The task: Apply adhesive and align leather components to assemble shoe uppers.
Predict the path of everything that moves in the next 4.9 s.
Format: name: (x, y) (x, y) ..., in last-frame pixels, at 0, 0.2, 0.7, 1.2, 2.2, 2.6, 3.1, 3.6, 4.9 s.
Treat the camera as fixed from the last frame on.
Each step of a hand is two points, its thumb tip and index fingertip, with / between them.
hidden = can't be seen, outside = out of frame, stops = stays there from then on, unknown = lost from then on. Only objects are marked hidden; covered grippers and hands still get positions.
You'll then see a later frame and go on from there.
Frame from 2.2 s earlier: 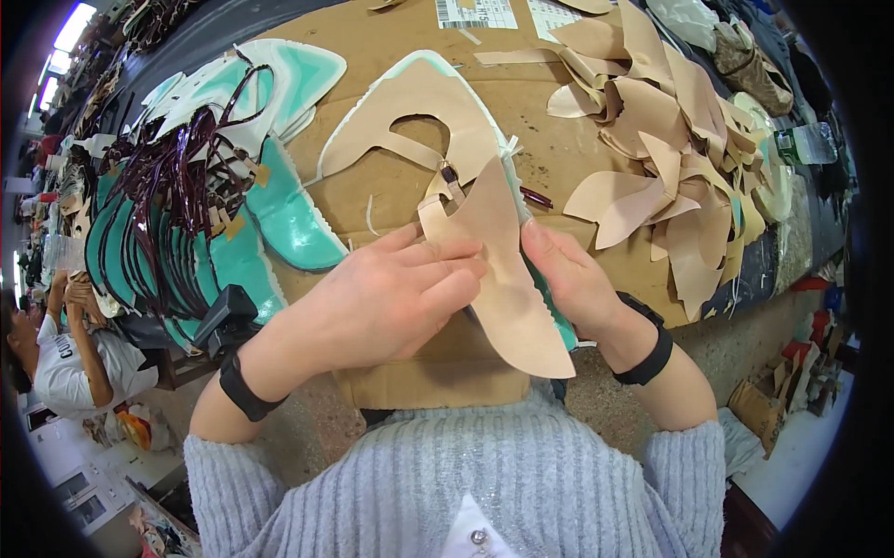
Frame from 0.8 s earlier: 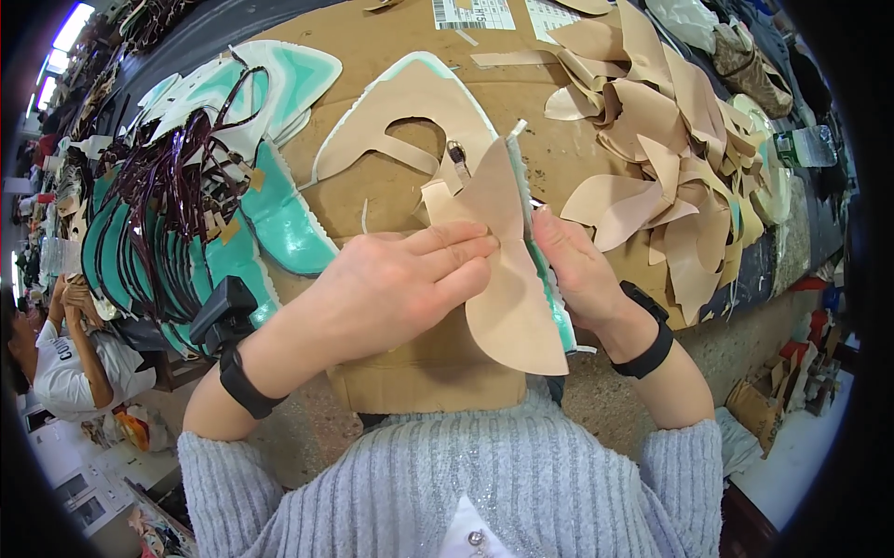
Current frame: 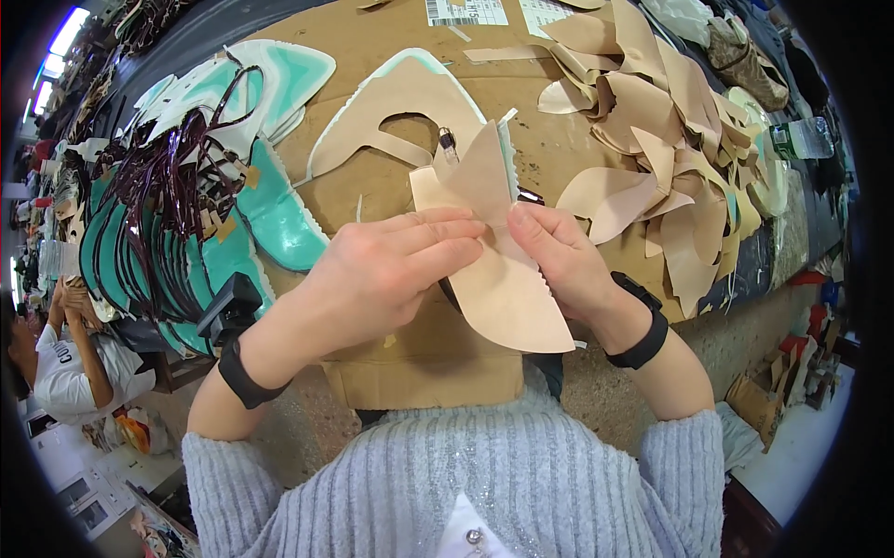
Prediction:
burgundy shoe upper with beige lining: (478, 193) (476, 185) (481, 182) (475, 179) (489, 149) (482, 143) (470, 172) (463, 187) (466, 237)
left hand: (427, 266)/(469, 248) (421, 262)/(464, 246) (438, 271)/(476, 245) (480, 237)/(441, 242) (478, 272)/(452, 300) (500, 279)/(496, 284) (461, 209)/(435, 221) (436, 181)/(431, 239) (470, 210)/(456, 214)
right hand: (511, 209)/(480, 235) (514, 209)/(498, 248) (523, 203)/(481, 213) (504, 204)/(496, 194) (508, 166)/(504, 155) (509, 159)/(502, 146) (492, 204)/(483, 213) (480, 225)/(465, 221) (456, 282)/(445, 277)

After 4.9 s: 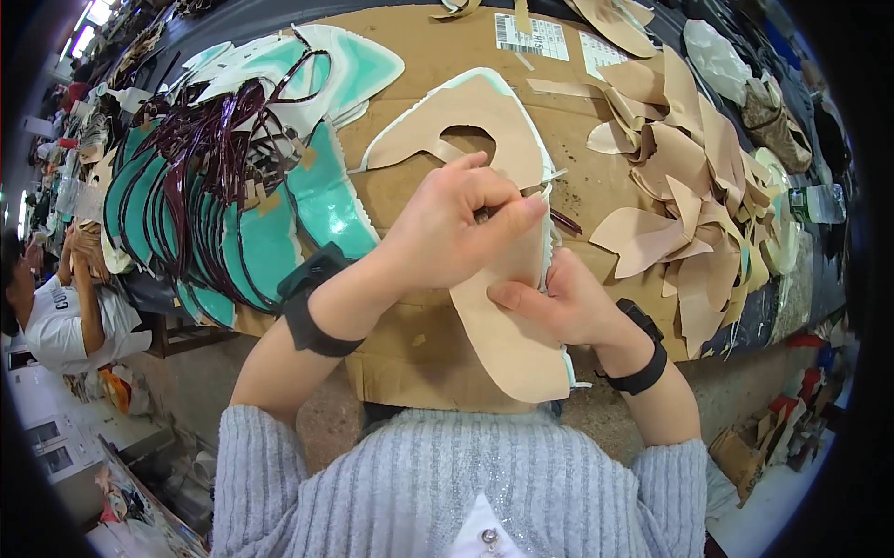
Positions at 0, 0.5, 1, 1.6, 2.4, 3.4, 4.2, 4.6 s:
burgundy shoe upper with beige lining: (517, 251) (508, 230) (588, 194) (591, 182) (477, 276) (433, 277) (456, 284) (456, 284)
left hand: (526, 227)/(511, 229) (499, 316)/(520, 289) (530, 149)/(546, 150) (555, 169)/(560, 194) (472, 296)/(455, 303) (425, 258)/(446, 268) (433, 303)/(431, 274) (433, 310)/(426, 283)
right hand: (500, 291)/(489, 286) (538, 266)/(513, 254) (684, 183)/(671, 159) (683, 175)/(670, 158) (460, 413)/(428, 380) (478, 277)/(466, 265) (490, 301)/(470, 286) (504, 300)/(480, 269)

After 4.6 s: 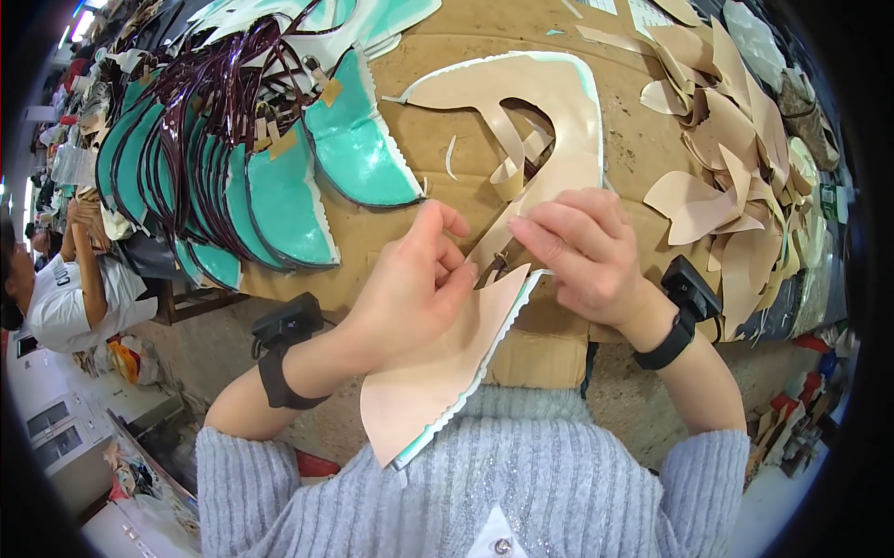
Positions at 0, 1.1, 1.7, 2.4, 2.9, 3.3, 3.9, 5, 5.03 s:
burgundy shoe upper with beige lining: (496, 240) (472, 252) (474, 249) (480, 242) (463, 258) (474, 245) (480, 242) (497, 224) (498, 222)
left hand: (468, 270)/(460, 238) (451, 273)/(436, 235) (452, 276)/(435, 237) (444, 287)/(465, 250) (398, 399)/(435, 358) (368, 392)/(394, 372) (371, 392)/(414, 386) stops
right hand: (550, 260)/(527, 223) (545, 281)/(487, 239) (517, 237)/(505, 222) (536, 266)/(499, 235) (530, 287)/(480, 244) (530, 293)/(496, 234) (504, 310)/(472, 252) (567, 265)/(577, 178) (577, 256)/(587, 174)

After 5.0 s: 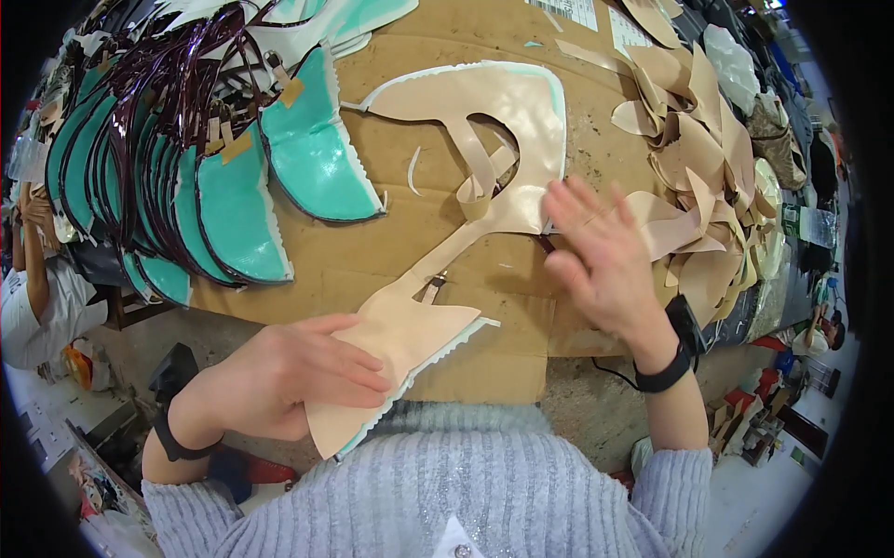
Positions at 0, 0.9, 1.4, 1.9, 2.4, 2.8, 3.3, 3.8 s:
burgundy shoe upper with beige lining: (461, 240) (450, 255) (413, 296) (565, 187) (552, 204) (683, 35) outside outside
left hand: (333, 408)/(378, 403) (338, 414)/(386, 402) (419, 416)/(452, 386) (582, 84)/(588, 132) (482, 93)/(440, 45) outside outside (553, 3)/outside
right hand: (538, 274)/(552, 193) (484, 117)/(500, 62) (452, 390)/(431, 328) (638, 191)/(623, 146) (707, 298)/(701, 247) (759, 279)/(751, 270) (638, 33)/(630, 19) (646, 53)/(637, 19)

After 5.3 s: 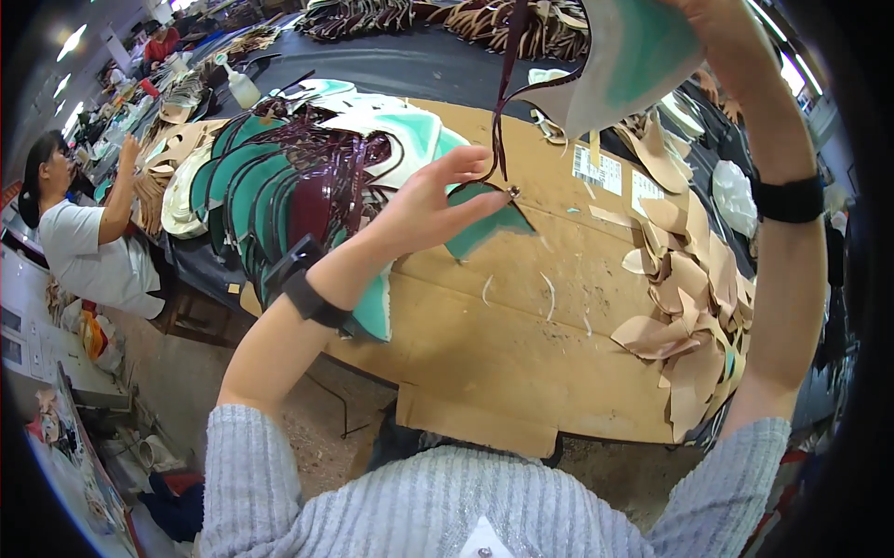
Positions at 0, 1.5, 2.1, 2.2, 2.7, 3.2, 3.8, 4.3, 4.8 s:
teal and white shoe upper with burgundy straps: (503, 174) (546, 315) (563, 317) stops
clear plastic glue bottle with green label: (802, 311) (802, 311) (802, 311) (805, 319) (799, 330) (806, 327) (645, 150) (569, 192) (558, 208)
left hand: (494, 191)/(490, 174) (531, 370)/(525, 331) (487, 357)/(506, 323) (496, 358)/(514, 329) (499, 347)/(506, 333) (511, 341)/(513, 333) (522, 345)/(524, 331) (521, 360)/(526, 343) (522, 358)/(522, 343)
right hand: outside (552, 246)/(569, 212) unknown

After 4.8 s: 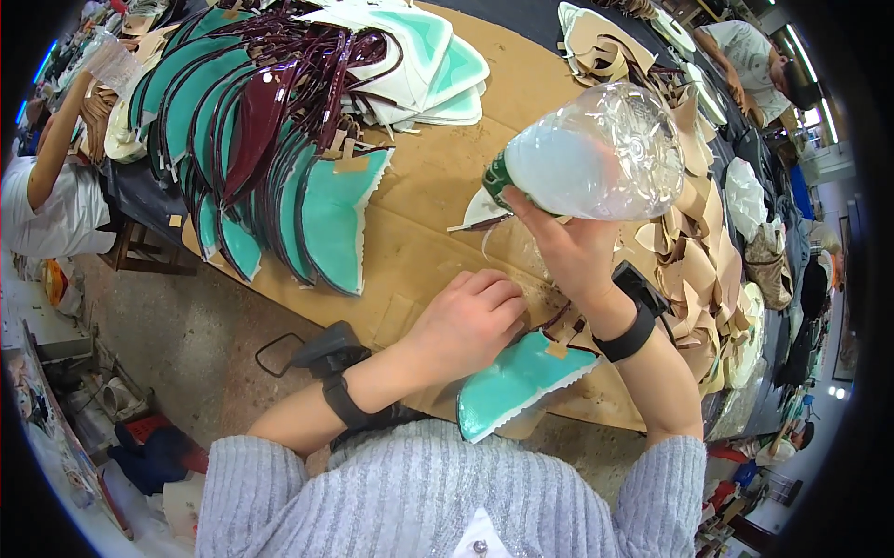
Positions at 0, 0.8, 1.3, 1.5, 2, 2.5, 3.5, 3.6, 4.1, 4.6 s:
teal and white shoe upper with burgundy straps: (562, 314) (562, 314) (558, 282) (558, 295) (567, 270) (565, 269) (569, 274) (568, 275) (560, 289) (553, 280)
clear plastic glue bottle with green label: (587, 158) (638, 119) (561, 115) (545, 115) (654, 96) (696, 200) (686, 222) (696, 226) (671, 219) (668, 216)
left hand: (516, 325)/(519, 308) (513, 329)/(512, 323) (445, 211)/(439, 196) (442, 218)/(438, 217) (453, 254)/(450, 240) (446, 247)/(443, 238) (445, 254)/(448, 243) (467, 301)/(485, 288) (524, 355)/(524, 337) (533, 370)/(557, 356)
right hand: (515, 196)/(537, 154) (594, 143)/(596, 115) (498, 167)/(519, 121) (500, 147)/(526, 112) (618, 107)/(630, 86) (656, 212)/(670, 187) (638, 236)/(664, 199) (650, 234)/(676, 205) (618, 250)/(650, 209) (616, 245)/(644, 208)

